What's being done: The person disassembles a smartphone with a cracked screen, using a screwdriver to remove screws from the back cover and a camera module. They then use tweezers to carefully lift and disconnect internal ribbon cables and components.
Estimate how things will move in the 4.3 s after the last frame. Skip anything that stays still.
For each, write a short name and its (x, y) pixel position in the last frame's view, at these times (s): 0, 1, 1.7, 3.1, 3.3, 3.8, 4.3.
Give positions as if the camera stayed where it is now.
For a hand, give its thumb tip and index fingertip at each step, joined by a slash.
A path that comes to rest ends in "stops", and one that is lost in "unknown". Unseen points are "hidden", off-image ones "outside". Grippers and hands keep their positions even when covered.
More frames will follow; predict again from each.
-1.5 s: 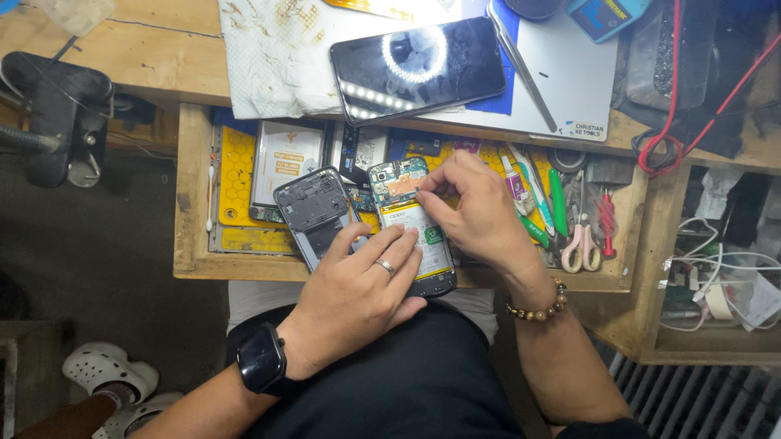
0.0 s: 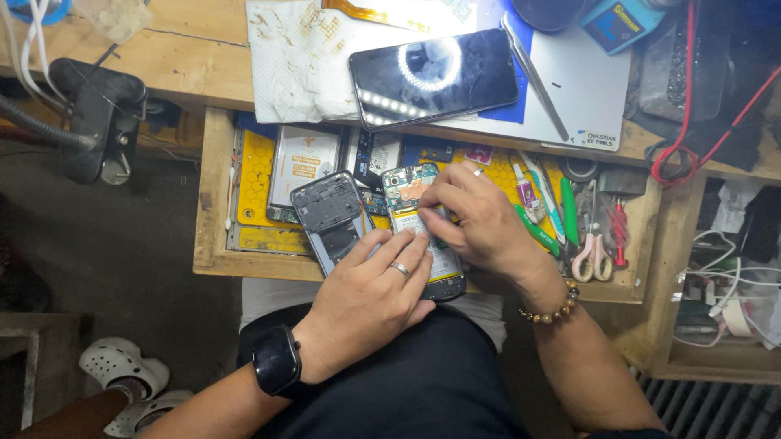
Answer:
left hand: (428, 307)/(425, 251) (429, 307)/(426, 252) (423, 308)/(423, 252) (424, 304)/(417, 264) (423, 304)/(415, 264) (420, 293)/(409, 275) (421, 286)/(412, 261)
right hand: (425, 215)/(430, 206) (420, 207)/(428, 199) (427, 217)/(430, 194) (406, 205)/(411, 197) (402, 202)/(412, 196) (405, 201)/(415, 194) (419, 217)/(412, 198)

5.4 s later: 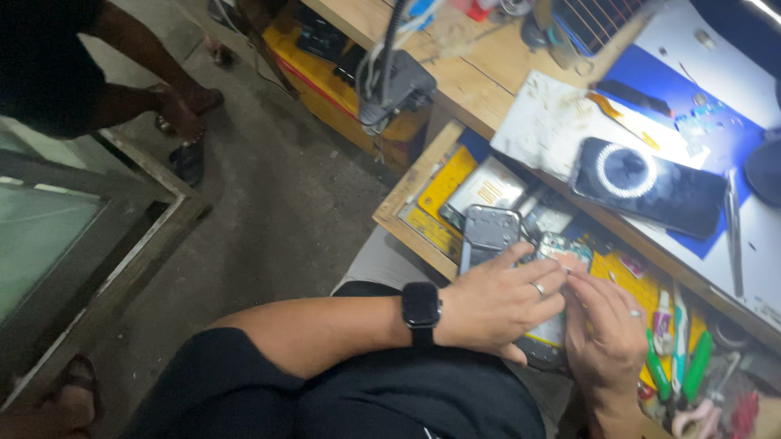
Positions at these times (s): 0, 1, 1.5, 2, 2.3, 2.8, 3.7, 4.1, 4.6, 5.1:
opened Oppo smartphone with exposed battery: (555, 299) (555, 285) (552, 289) (551, 288) (546, 287) (540, 250) (481, 218) (480, 213) (514, 251) (519, 278)
left hand: (517, 361)/(547, 302) (515, 349)/(562, 284) (519, 350)/(575, 290) (513, 345)/(594, 301) (558, 343)/(585, 256) (531, 204)/(580, 218) (465, 152)/(524, 142) (461, 143)/(529, 142) (509, 179)/(558, 185) (515, 198)/(568, 206)
right hand: (567, 292)/(568, 276) (576, 301)/(588, 286) (570, 297)/(582, 273) (570, 303)/(578, 278) (575, 303)/(581, 276) (621, 287)/(619, 268) (659, 357)/(667, 350) (655, 399)/(648, 382) (628, 372)/(633, 364) (638, 392)/(647, 386)

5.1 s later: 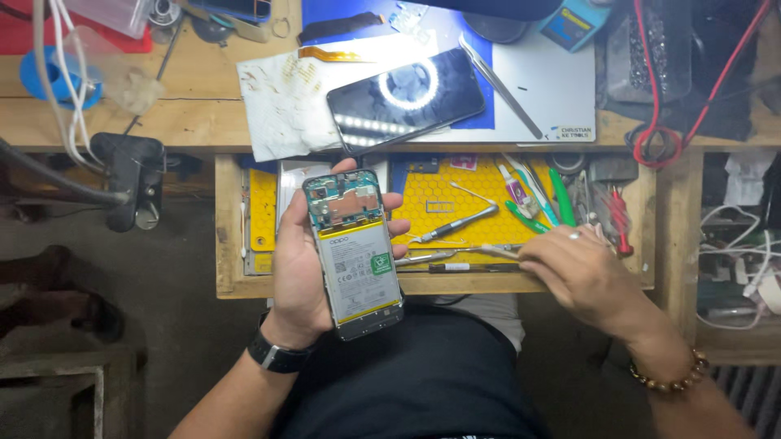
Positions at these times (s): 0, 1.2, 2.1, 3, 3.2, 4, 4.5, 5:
opened Oppo smartphone with exposed battery: (354, 254) (387, 265) (410, 255) (367, 270) stops
curved-tip metal tweezers: (498, 251) (513, 172) (466, 237) (527, 176) (485, 191) (480, 185) (477, 173) (480, 163)
left hand: (295, 189)/(354, 160) (335, 188)/(417, 183) (362, 188)/(441, 187) (305, 190)/(381, 169) (304, 193)/(378, 170) (306, 196)/(380, 172) (310, 195)/(382, 174) (315, 193)/(390, 175)
right hand: (524, 267)/(527, 257) (496, 190)/(507, 165) (507, 200)/(506, 193) (470, 181)/(472, 169) (446, 192)/(447, 180) (441, 186)/(445, 180) (436, 188)/(435, 183) (443, 173)/(443, 171)

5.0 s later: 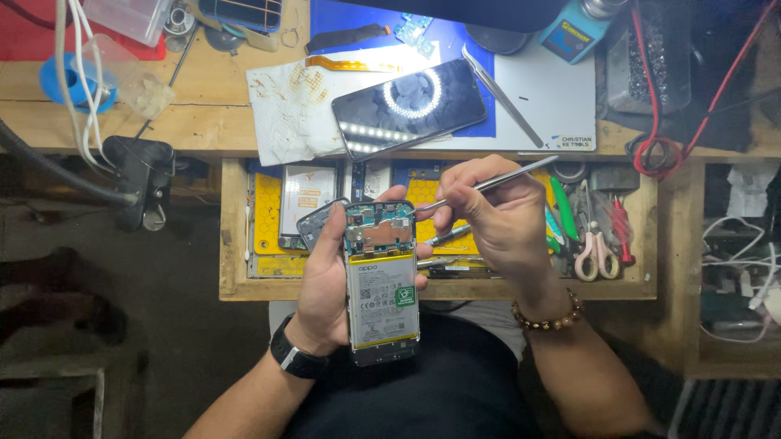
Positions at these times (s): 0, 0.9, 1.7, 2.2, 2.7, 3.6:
opened Oppo smartphone with exposed battery: (382, 283) (379, 279) (379, 275) (373, 274) (378, 270) (360, 260)
curved-tip metal tweezers: (491, 183) (492, 192) (430, 207) (434, 208) (427, 204) (481, 207)
left hand: (331, 206)/(402, 191) (331, 209)/(397, 189) (338, 208)/(399, 187) (324, 205)/(390, 185) (352, 218)/(400, 192) (299, 190)/(367, 169)
right hand: (455, 191)/(455, 189) (457, 203)/(451, 210) (405, 213)/(412, 210) (412, 208)/(418, 205) (404, 213)/(413, 214) (431, 218)/(433, 212)

